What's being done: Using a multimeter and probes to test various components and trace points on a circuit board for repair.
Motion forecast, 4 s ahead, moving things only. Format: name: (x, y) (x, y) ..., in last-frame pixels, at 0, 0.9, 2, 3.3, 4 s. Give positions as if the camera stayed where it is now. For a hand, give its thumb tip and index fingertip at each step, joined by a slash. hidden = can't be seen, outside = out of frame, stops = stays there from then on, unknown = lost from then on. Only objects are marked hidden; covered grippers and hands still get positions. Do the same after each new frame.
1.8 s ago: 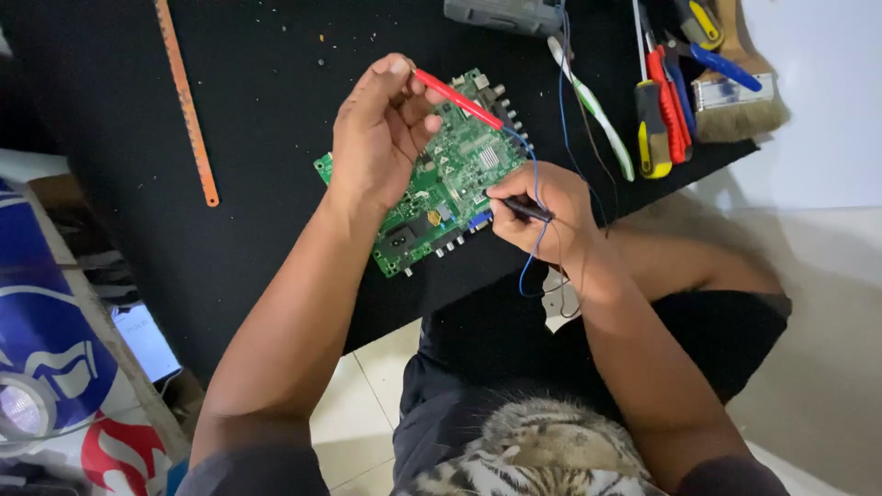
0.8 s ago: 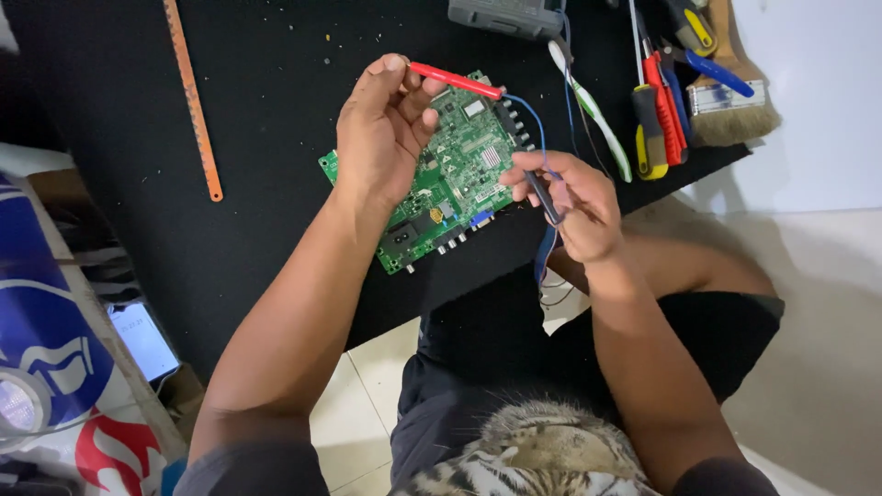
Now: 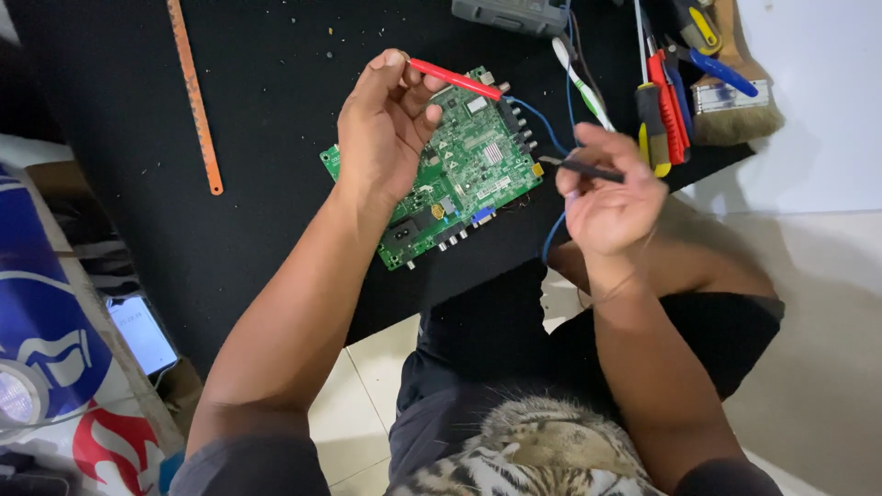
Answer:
red multimeter probe: (455, 79) (451, 132) (463, 133) (504, 176) (510, 191)
black multimeter probe: (588, 169) (552, 176) (538, 187) (582, 159) (567, 160)
left hand: (389, 60)/(405, 66) (412, 77)/(426, 81) (420, 76)/(438, 77) (486, 117)/(486, 122) (493, 137)/(494, 141)
right hand: (644, 168)/(582, 129) (540, 173)/(522, 157) (506, 192)/(506, 181) (581, 164)/(570, 151) (561, 164)/(549, 148)

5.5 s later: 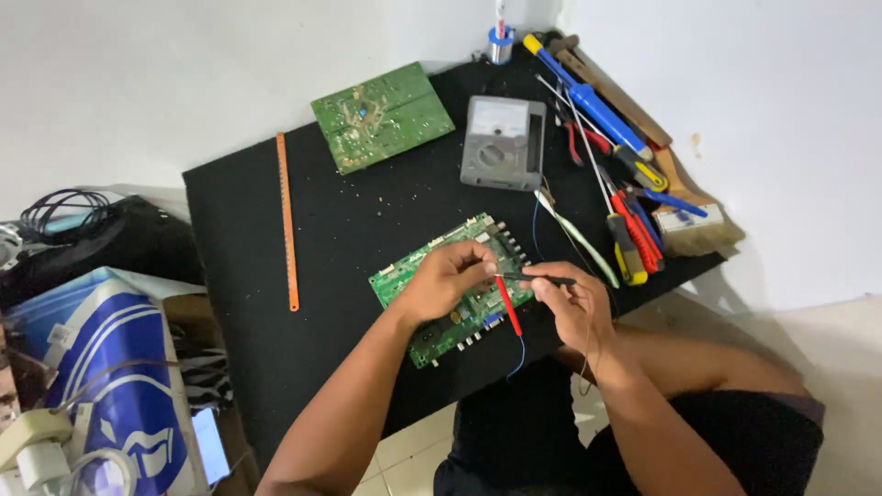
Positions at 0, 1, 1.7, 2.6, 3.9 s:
black multimeter probe: (540, 278) (543, 292) (545, 290) (557, 290) (540, 291)

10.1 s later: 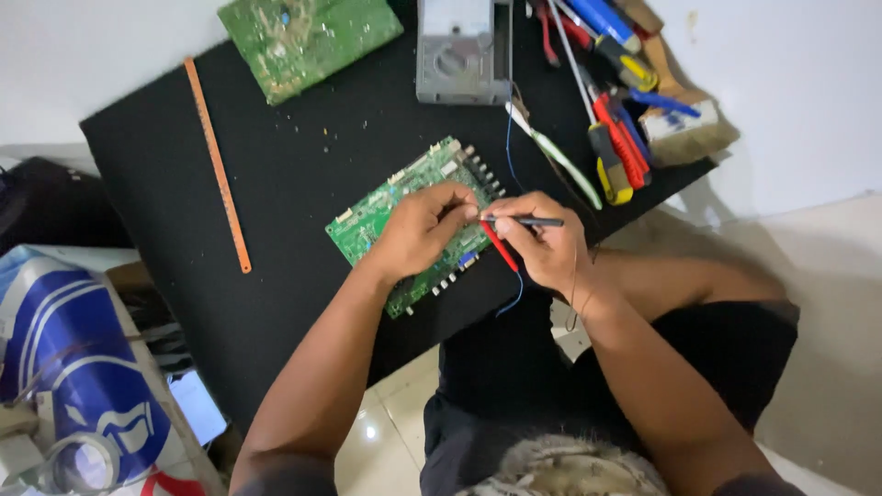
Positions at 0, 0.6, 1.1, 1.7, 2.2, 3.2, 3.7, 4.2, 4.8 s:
red multimeter probe: (499, 245) (475, 214) (465, 205) (448, 193) (450, 203) (447, 203) (446, 206) (453, 203) (453, 203)
black multimeter probe: (529, 220) (533, 218) (521, 235) (507, 235) (504, 240) (512, 238) (507, 238) (510, 240) (517, 241)
left hand: (468, 207)/(471, 209) (431, 186)/(444, 191) (400, 175)/(418, 178) (396, 165)/(415, 168) (404, 167)/(408, 168) (401, 168)/(412, 174) (399, 173)/(409, 179) (409, 165)/(413, 168) (409, 165)/(412, 165)
right hand: (498, 219)/(498, 213) (508, 219)/(512, 210) (491, 235)/(496, 229) (481, 241)/(482, 232) (480, 240)/(483, 232) (486, 240)/(485, 233) (480, 243)/(480, 235) (480, 238)/(482, 230) (488, 237)/(486, 234)

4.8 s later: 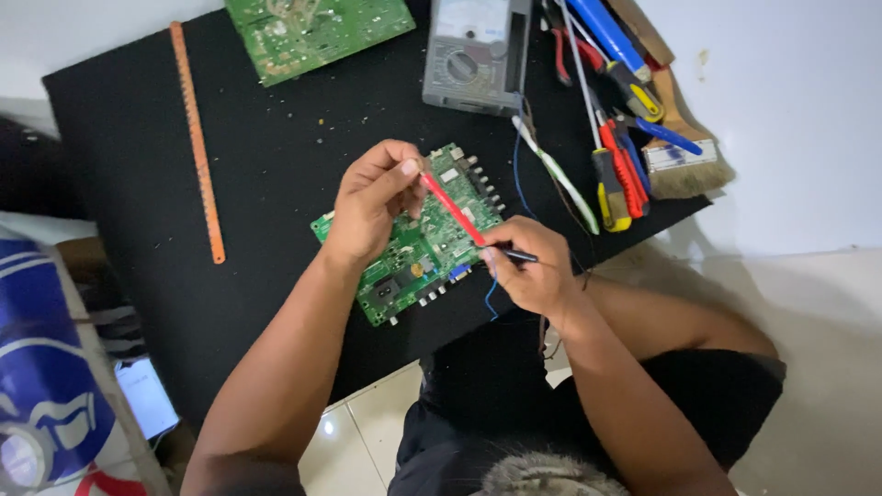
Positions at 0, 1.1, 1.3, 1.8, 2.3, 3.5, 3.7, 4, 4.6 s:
right hand: (483, 247)/(481, 244) (488, 238)/(486, 226) (482, 240)/(482, 233) (477, 247)/(476, 246) (478, 251)/(477, 243) (483, 248)/(482, 241) (487, 250)/(491, 239) (480, 254)/(477, 241) (473, 254)/(476, 247)

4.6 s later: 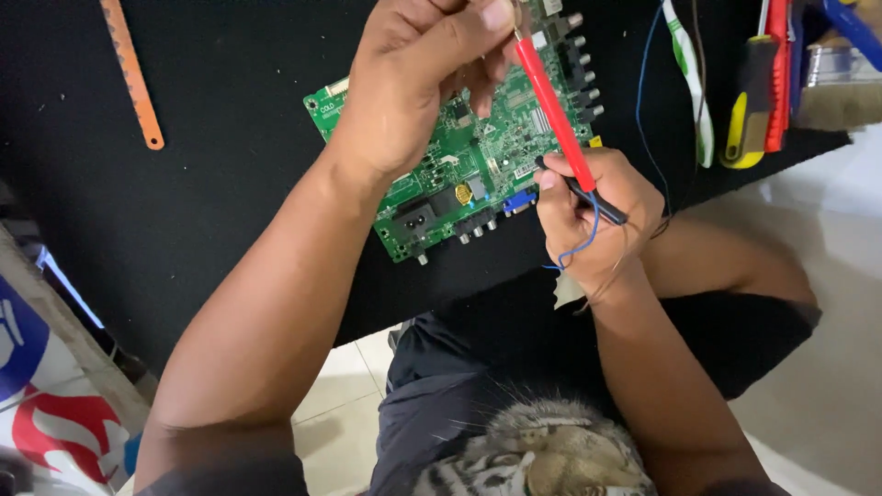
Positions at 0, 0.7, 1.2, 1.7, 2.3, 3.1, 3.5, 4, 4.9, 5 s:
red multimeter probe: (555, 113) (543, 138) (547, 141) (549, 129) (565, 117) (557, 116) (547, 143) stops
black multimeter probe: (586, 196) (581, 217) (591, 219) (597, 211) (602, 207) (590, 207) (584, 226) (586, 222) (588, 221) (600, 222)
left hand: (494, 16)/(514, 36) (491, 45)/(500, 52) (502, 45)/(507, 52) (500, 38)/(507, 45) (511, 21)/(529, 37) (504, 18)/(521, 32) (500, 49)/(505, 57) stops
right hand: (546, 176)/(554, 167) (544, 188)/(542, 192) (556, 186)/(555, 191) (560, 196)/(565, 179) (562, 183)/(568, 176) (546, 184)/(555, 172) (553, 184)/(550, 192) (560, 187)/(557, 196) (557, 192)/(560, 193) (560, 193)/(563, 183)

